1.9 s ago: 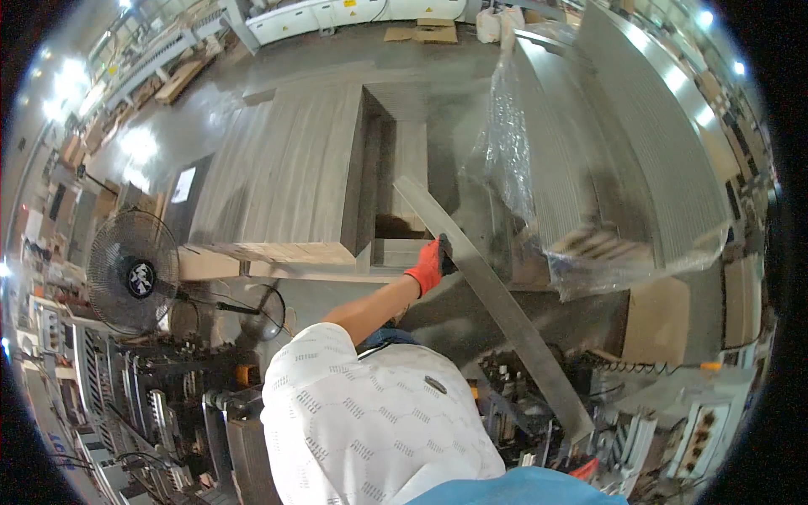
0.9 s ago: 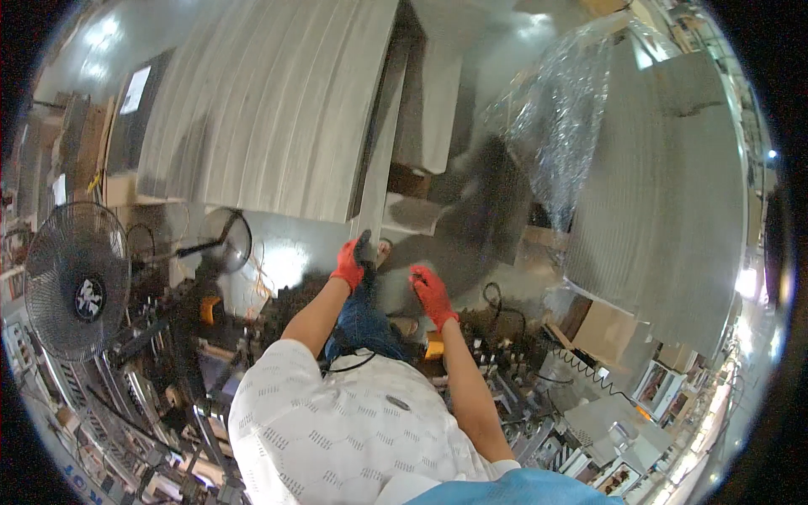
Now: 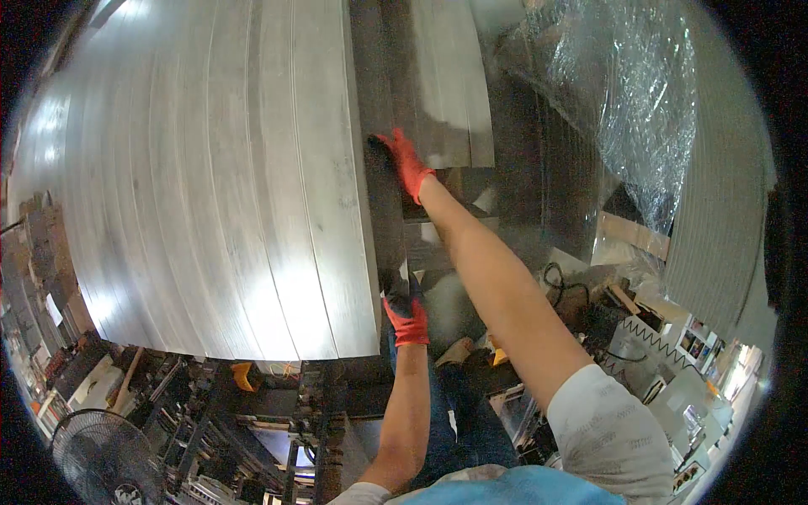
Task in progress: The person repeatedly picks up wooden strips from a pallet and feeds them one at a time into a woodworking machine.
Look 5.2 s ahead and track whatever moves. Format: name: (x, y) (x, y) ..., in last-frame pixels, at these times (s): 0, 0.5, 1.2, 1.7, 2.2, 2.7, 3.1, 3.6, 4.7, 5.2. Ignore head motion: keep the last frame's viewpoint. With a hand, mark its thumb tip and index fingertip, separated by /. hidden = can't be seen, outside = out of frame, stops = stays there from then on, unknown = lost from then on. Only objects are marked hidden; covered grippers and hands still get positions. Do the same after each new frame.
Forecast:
long grey wooden strip: (380, 139) (384, 122) (359, 170) (349, 139) hidden hidden hidden hidden hidden hidden
bundle of grey wooden strips: (732, 202) (732, 202) (732, 202) (732, 202) (732, 202) (732, 202) (732, 202) (732, 202) (745, 229) (754, 232)
left hand: (411, 284)/(402, 278) (414, 283)/(398, 273) (370, 287)/(379, 277) (349, 263)/(357, 258) (415, 378)/(412, 380) (562, 272)/(557, 245) (718, 241)/(717, 202) (725, 247)/(740, 211) (749, 316)/(744, 295) (760, 304)/(751, 280)
right hand: (390, 129)/(374, 138) (401, 161)/(394, 161) (398, 297)/(398, 272) (438, 313)/(435, 298) (517, 385)/(515, 380) (578, 370)/(578, 358) (708, 325)/(707, 308) (704, 303)/(702, 287) (720, 324)/(728, 319) (726, 333)/(735, 328)

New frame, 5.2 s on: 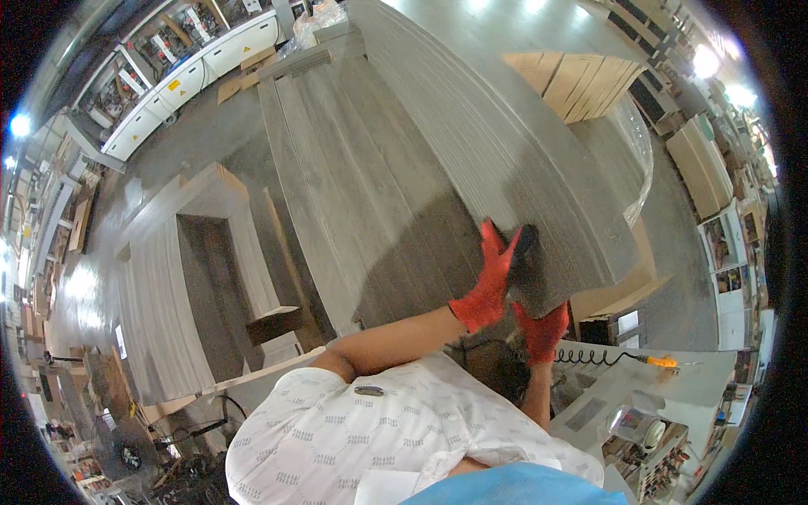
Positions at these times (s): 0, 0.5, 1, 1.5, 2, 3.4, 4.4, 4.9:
bundle of grey wooden strips: (505, 162) (465, 172) (432, 213) (429, 213) (390, 175) stops
long grey wooden strip: hidden hidden hidden hidden (350, 339) (487, 488) (511, 479) (510, 476)
left hand: (509, 230)/(504, 218) (505, 167)/(507, 138) (436, 224)/(446, 217) (431, 317)/(440, 297) (364, 468)/(421, 464) (419, 422)/(439, 406) (464, 398)/(486, 380) (466, 441)/(478, 427)
right hand: (517, 303)/(552, 281) (459, 329)/(497, 320) (398, 374)/(441, 370) (390, 397)/(439, 395) (358, 435)/(415, 444) outside (512, 498)/(515, 502) (512, 500)/(520, 501)

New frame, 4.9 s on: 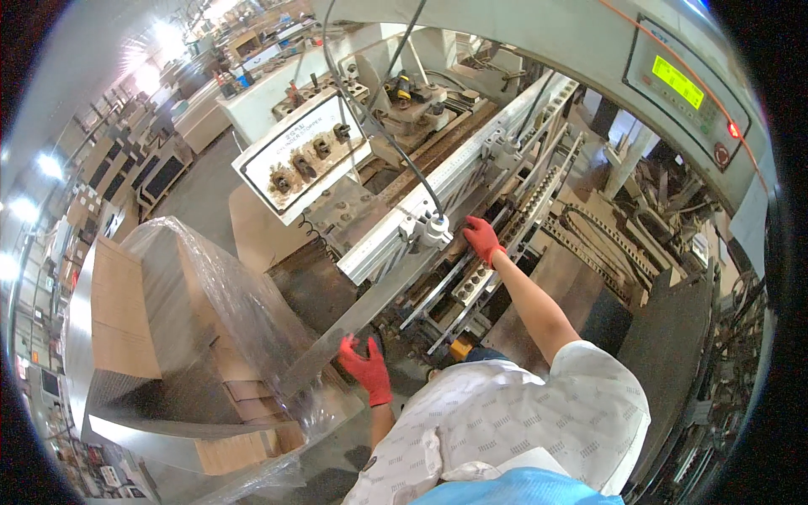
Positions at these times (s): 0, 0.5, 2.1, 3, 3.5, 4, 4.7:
long grey wooden strip: (423, 259) (419, 257) (424, 253) (430, 453) outside outside outside
left hand: (375, 339)/(351, 336) (355, 325)/(362, 323) (351, 330)/(352, 323) (403, 474)/(390, 472) outside outside (460, 486)/(461, 488)
right hand: (464, 230)/(467, 218) (480, 251)/(477, 239) (486, 238)/(490, 222) (476, 361)/(459, 360) outside outside (444, 390)/(442, 387)

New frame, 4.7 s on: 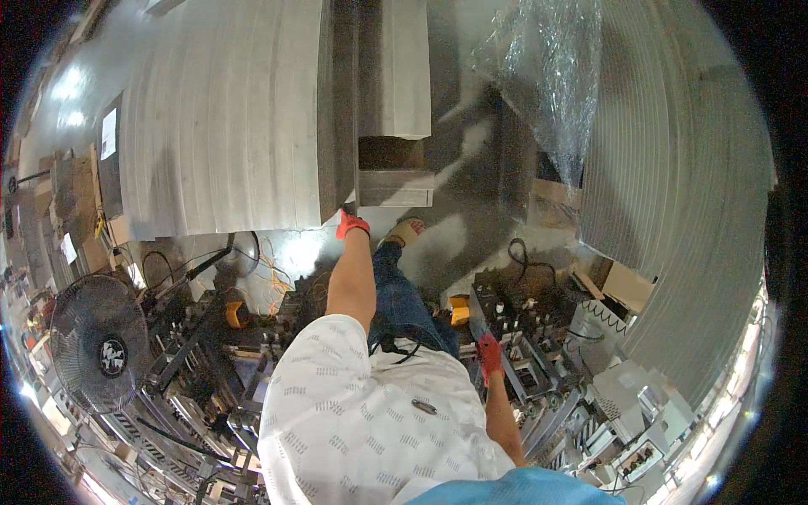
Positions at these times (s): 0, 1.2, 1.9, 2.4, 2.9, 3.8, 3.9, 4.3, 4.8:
long grey wooden strip: hidden (737, 377) (538, 431) (553, 406) (551, 421) (575, 390) (574, 390) (568, 397) (572, 388)
left hand: (355, 226)/(349, 220) (620, 350)/(626, 342) (599, 312)/(609, 280) (580, 265)/(592, 264) (608, 300)/(615, 282) (603, 332)/(603, 302) (602, 346)/(603, 314) (595, 357)/(596, 333) (595, 350)/(598, 330)
right hand: (477, 342)/(478, 338) (677, 405)/(678, 413) (491, 476)/(494, 467) (535, 427)/(530, 432) (528, 433)/(523, 436) (526, 437)/(522, 439) (523, 438)/(521, 440) (527, 435)/(525, 436) (532, 424)/(531, 427)

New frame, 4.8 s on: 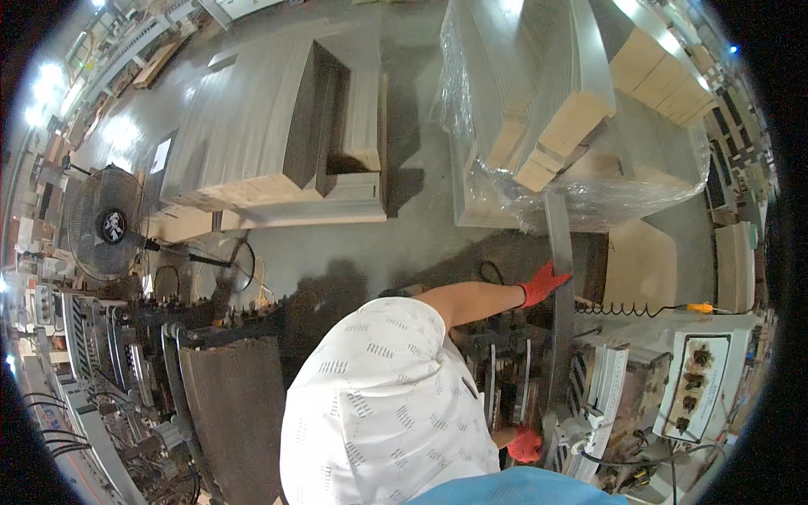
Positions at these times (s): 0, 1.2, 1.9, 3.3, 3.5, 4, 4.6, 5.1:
long grey wooden strip: (562, 338) (521, 313) (329, 113) hidden hidden hidden hidden hidden
long grey wooden strip: hidden hidden hidden (605, 49) (604, 60) (584, 348) (501, 359) (533, 379)
left hand: (570, 280)/(567, 264) (506, 256)/(524, 273) (358, 176)/(374, 177) (464, 151)/(487, 159) (528, 162)/(554, 176) (578, 216)/(618, 209) (516, 182)/(522, 185) (536, 192)/(543, 201)
right hand: (541, 436)/(541, 441) (526, 425)/(538, 428) (356, 191)/(376, 187) (591, 108)/(616, 118) (598, 134)/(622, 149) outside (481, 483)/(475, 486) (530, 439)/(518, 456)

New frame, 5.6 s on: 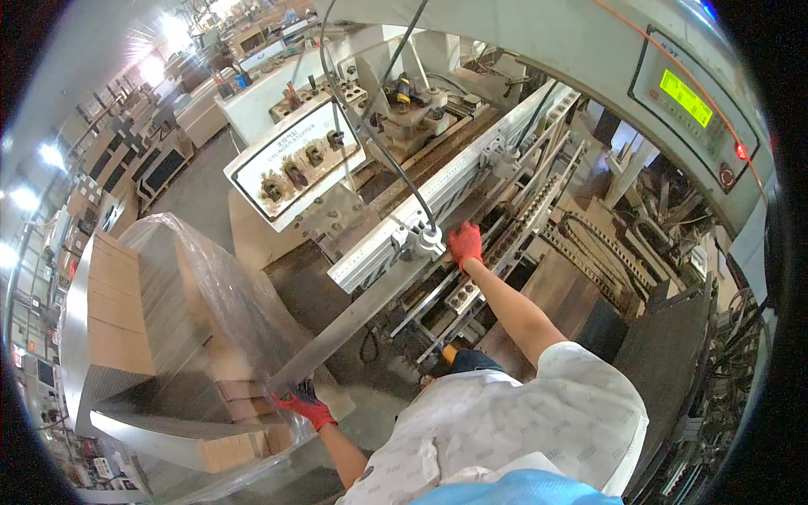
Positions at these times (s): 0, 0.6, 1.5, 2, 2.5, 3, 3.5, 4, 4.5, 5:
long grey wooden strip: (410, 269) (411, 270) (365, 285) (365, 285) (375, 278) (372, 278) (387, 430) outside outside outside
left hand: (282, 395)/(274, 387) (287, 387)/(270, 388) (325, 344)/(330, 343) (324, 341)/(332, 341) (348, 312)/(350, 309) (342, 315)/(343, 316) (373, 455)/(374, 442) outside outside outside
right hand: (452, 233)/(462, 225) (457, 238)/(465, 228) (452, 224)/(454, 207) (456, 229)/(458, 213) (459, 235)/(455, 215) (455, 228)/(459, 209) (456, 286)/(443, 272) outside (411, 438)/(414, 437) (371, 426)/(366, 422)

